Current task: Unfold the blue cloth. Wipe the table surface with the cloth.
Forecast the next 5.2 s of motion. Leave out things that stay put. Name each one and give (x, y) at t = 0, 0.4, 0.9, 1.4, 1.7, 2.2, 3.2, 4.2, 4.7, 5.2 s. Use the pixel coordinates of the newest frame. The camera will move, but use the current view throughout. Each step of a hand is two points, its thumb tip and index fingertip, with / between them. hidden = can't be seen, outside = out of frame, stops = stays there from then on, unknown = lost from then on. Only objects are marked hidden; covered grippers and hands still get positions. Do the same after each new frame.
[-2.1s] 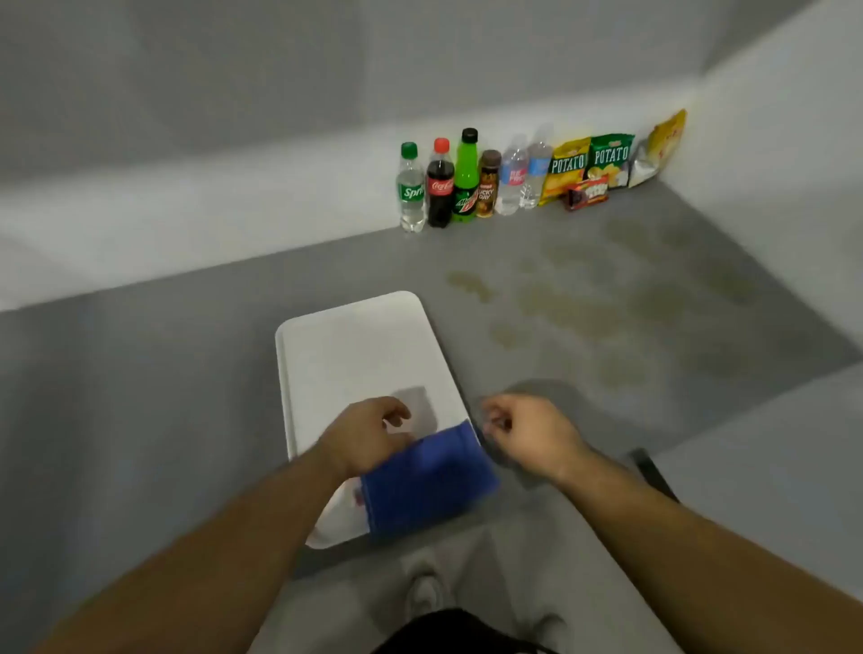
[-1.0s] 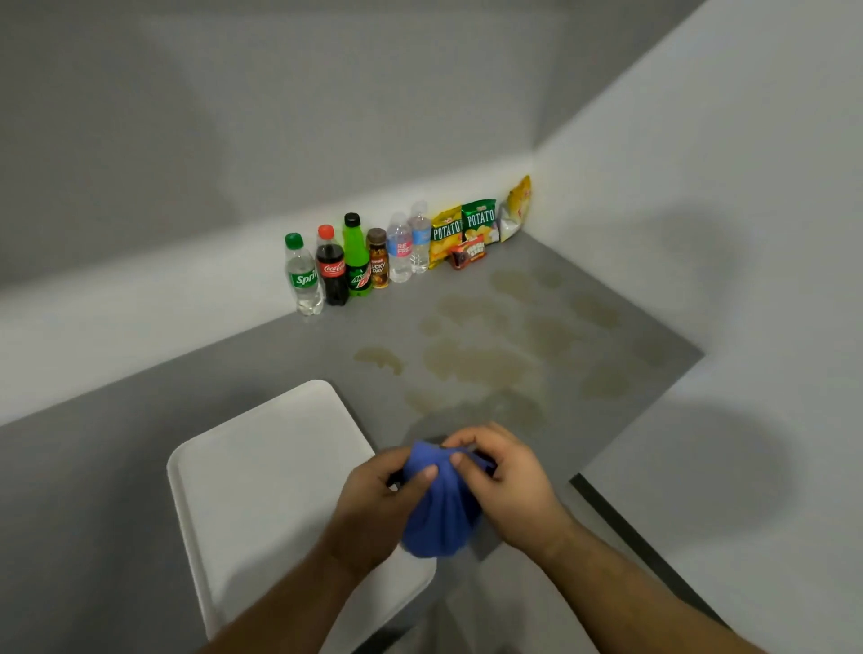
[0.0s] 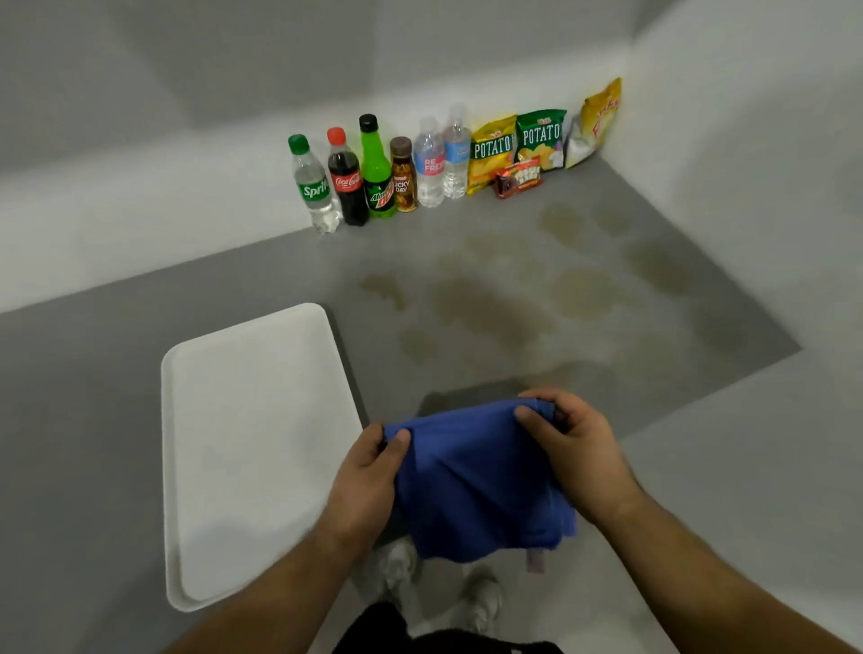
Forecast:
blue cloth: (479, 479) (459, 457) (458, 449) (454, 451) (450, 422) (464, 433) (442, 398) (444, 364) (447, 354) (446, 356)
left hand: (405, 430)/(407, 446) (405, 443)/(400, 440) (374, 429)/(370, 412) (366, 420)/(362, 400) (366, 420)/(361, 398) (367, 417)/(359, 389) (361, 396)/(356, 362) (360, 384)/(355, 361) (348, 337)/(341, 312) (344, 336)/(339, 309)
right hand: (518, 410)/(518, 404) (487, 387)/(484, 385) (437, 433)/(438, 420) (408, 463)/(424, 411) (416, 418)/(428, 377) (419, 437)/(446, 383) (410, 400)/(422, 359) (403, 364)/(422, 327) (403, 357)/(428, 316) (407, 363)/(428, 319)

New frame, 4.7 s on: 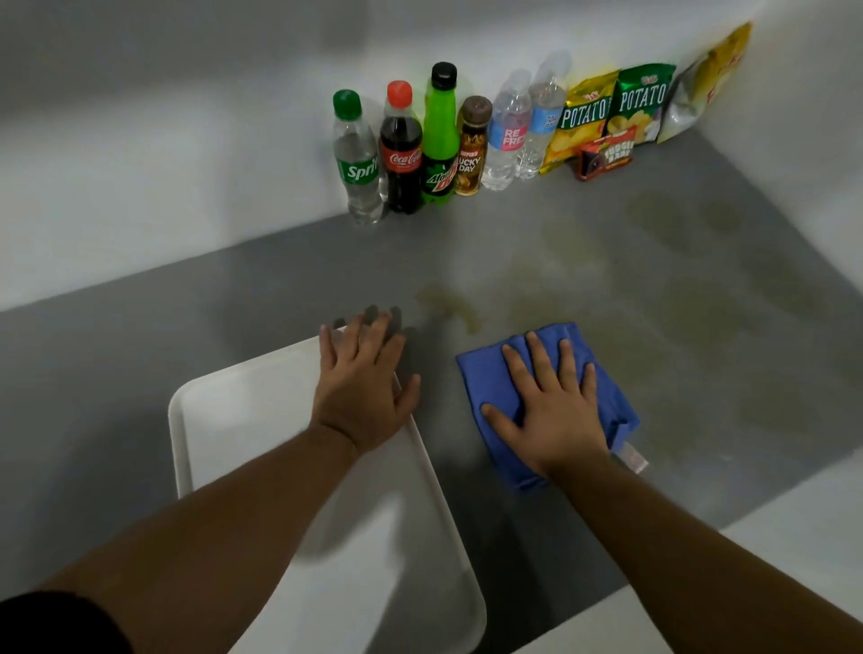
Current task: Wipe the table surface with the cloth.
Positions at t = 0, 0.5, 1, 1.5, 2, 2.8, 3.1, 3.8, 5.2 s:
blue cloth: (545, 401) (545, 404) (532, 404) (515, 394) (504, 369) (494, 375) (477, 338) (469, 330) (479, 309)
left hand: (414, 375)/(398, 337) (407, 372)/(396, 333) (406, 375)/(396, 335) (411, 377)/(394, 336) (394, 357)/(379, 318) (389, 355)/(369, 318) stops
right hand: (488, 403)/(512, 345) (492, 411)/(513, 350) (486, 418)/(498, 356) (471, 409)/(474, 350) (468, 381)/(462, 326) (451, 380)/(456, 330) (433, 342)/(439, 297) (425, 343)/(431, 294) (437, 312)/(441, 274)

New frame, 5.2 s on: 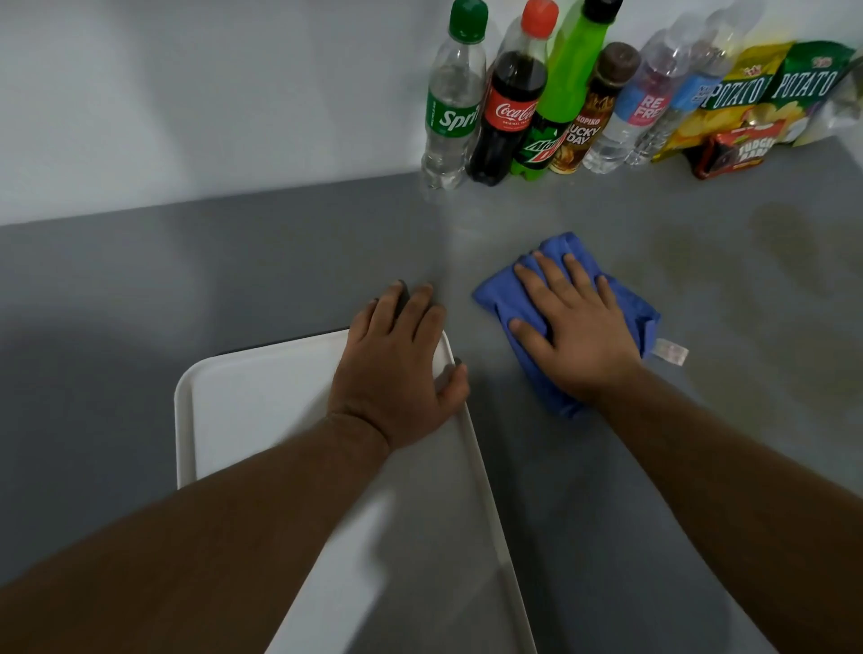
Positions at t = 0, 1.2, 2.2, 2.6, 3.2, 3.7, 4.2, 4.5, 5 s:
blue cloth: (569, 320) (569, 330) (636, 494) (653, 576) (717, 619) (741, 630) (770, 618) (773, 595) (802, 582)
left hand: (455, 362)/(432, 313) (453, 360)/(430, 311) (457, 363)/(435, 314) (460, 363)/(441, 314) (518, 428)/(509, 379) (615, 501)/(621, 454) (623, 505)/(619, 455) (630, 506)/(619, 454) (623, 504)/(617, 453)
right hand: (518, 316)/(525, 267) (520, 326)/(528, 278) (584, 484)/(590, 420) (590, 574)/(599, 502) (655, 605)/(663, 531) (668, 623)/(690, 546) (719, 622)/(744, 555) (713, 549)/(732, 492) (738, 532)/(769, 479)

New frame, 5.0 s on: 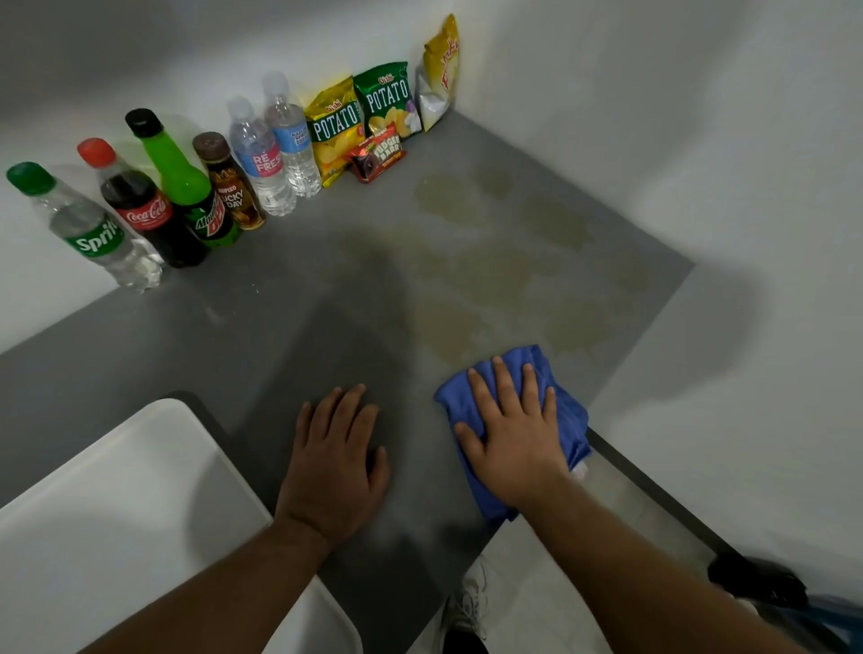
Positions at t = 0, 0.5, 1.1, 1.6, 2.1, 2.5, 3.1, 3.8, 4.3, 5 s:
blue cloth: (514, 426) (528, 412) (524, 393) (533, 384) (529, 388) (501, 386) (485, 373) (492, 356) (480, 353) (451, 311)
left hand: (377, 448)/(368, 413) (377, 449)/(367, 412) (380, 426)/(365, 391) (381, 398)/(361, 364) (382, 397)/(362, 361) (382, 397)/(360, 361) (382, 399)/(361, 364) (383, 399)/(361, 360) (380, 395)/(361, 361) (322, 328)/(302, 304)
right hand: (458, 419)/(476, 369) (479, 405)/(495, 355) (468, 391)/(481, 342) (479, 388)/(489, 335) (485, 401)/(480, 348) (457, 402)/(448, 353) (440, 391)/(435, 340) (451, 369)/(450, 321) (442, 371)/(433, 326) (412, 323)/(409, 286)

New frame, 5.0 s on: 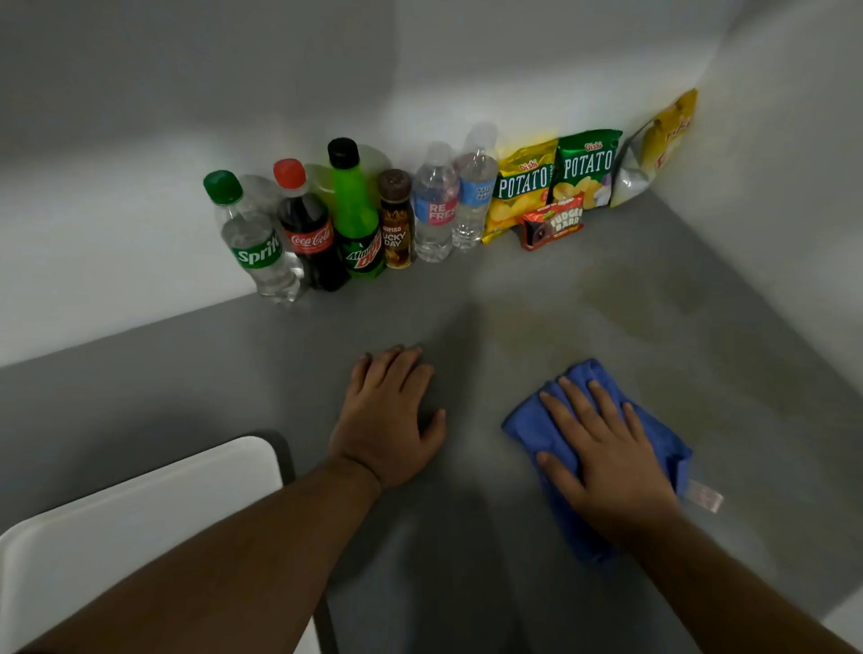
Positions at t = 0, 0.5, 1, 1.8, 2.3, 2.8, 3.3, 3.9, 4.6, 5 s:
blue cloth: (597, 452) (587, 458) (571, 444) (584, 391) (575, 374) (569, 357) (549, 346) (525, 324) (494, 350) (484, 327)
right hand: (544, 448)/(549, 393) (535, 461)/(541, 399) (524, 455)/(522, 394) (532, 378)/(547, 333) (532, 362)/(537, 321) (533, 351)/(528, 311) (511, 340)/(507, 303) (488, 315)/(487, 279) (457, 353)/(444, 317) (444, 323)/(440, 286)

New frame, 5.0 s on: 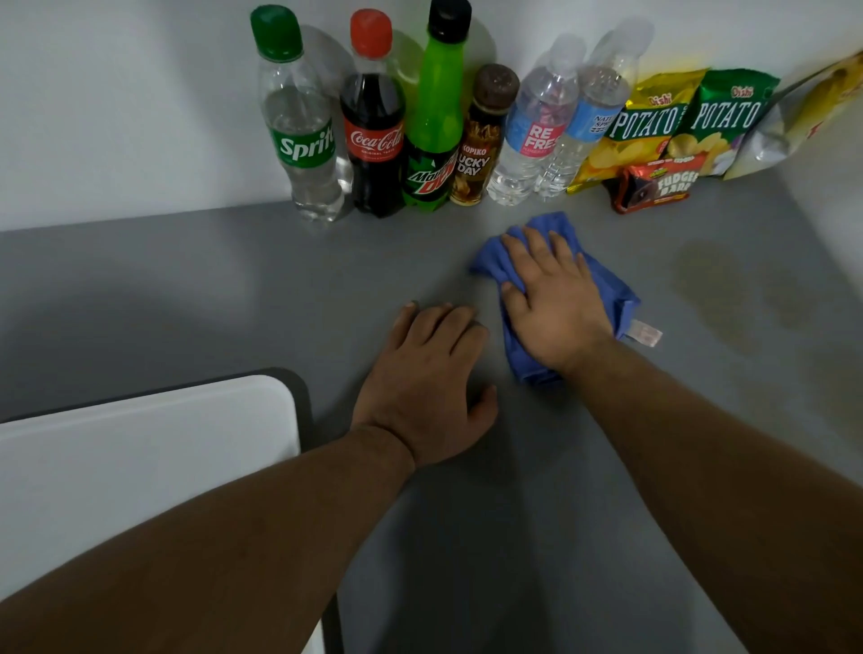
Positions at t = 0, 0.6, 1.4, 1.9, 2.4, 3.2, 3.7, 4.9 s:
blue cloth: (554, 295) (560, 347) (630, 434) (719, 595) outside (813, 641) (850, 625) (828, 587)
left hand: (486, 391)/(472, 338) (460, 381)/(460, 340) (477, 387)/(466, 341) (483, 391)/(467, 344) (490, 397)/(472, 346) (695, 525)/(707, 478) (702, 529)/(702, 470) (711, 525)/(705, 451)
right hand: (509, 282)/(510, 236) (503, 345)/(510, 291) (571, 412)/(597, 358) (654, 563)/(675, 493) (685, 637)/(699, 556) (756, 596)/(768, 529) (786, 579)/(796, 512) (763, 562)/(762, 490)

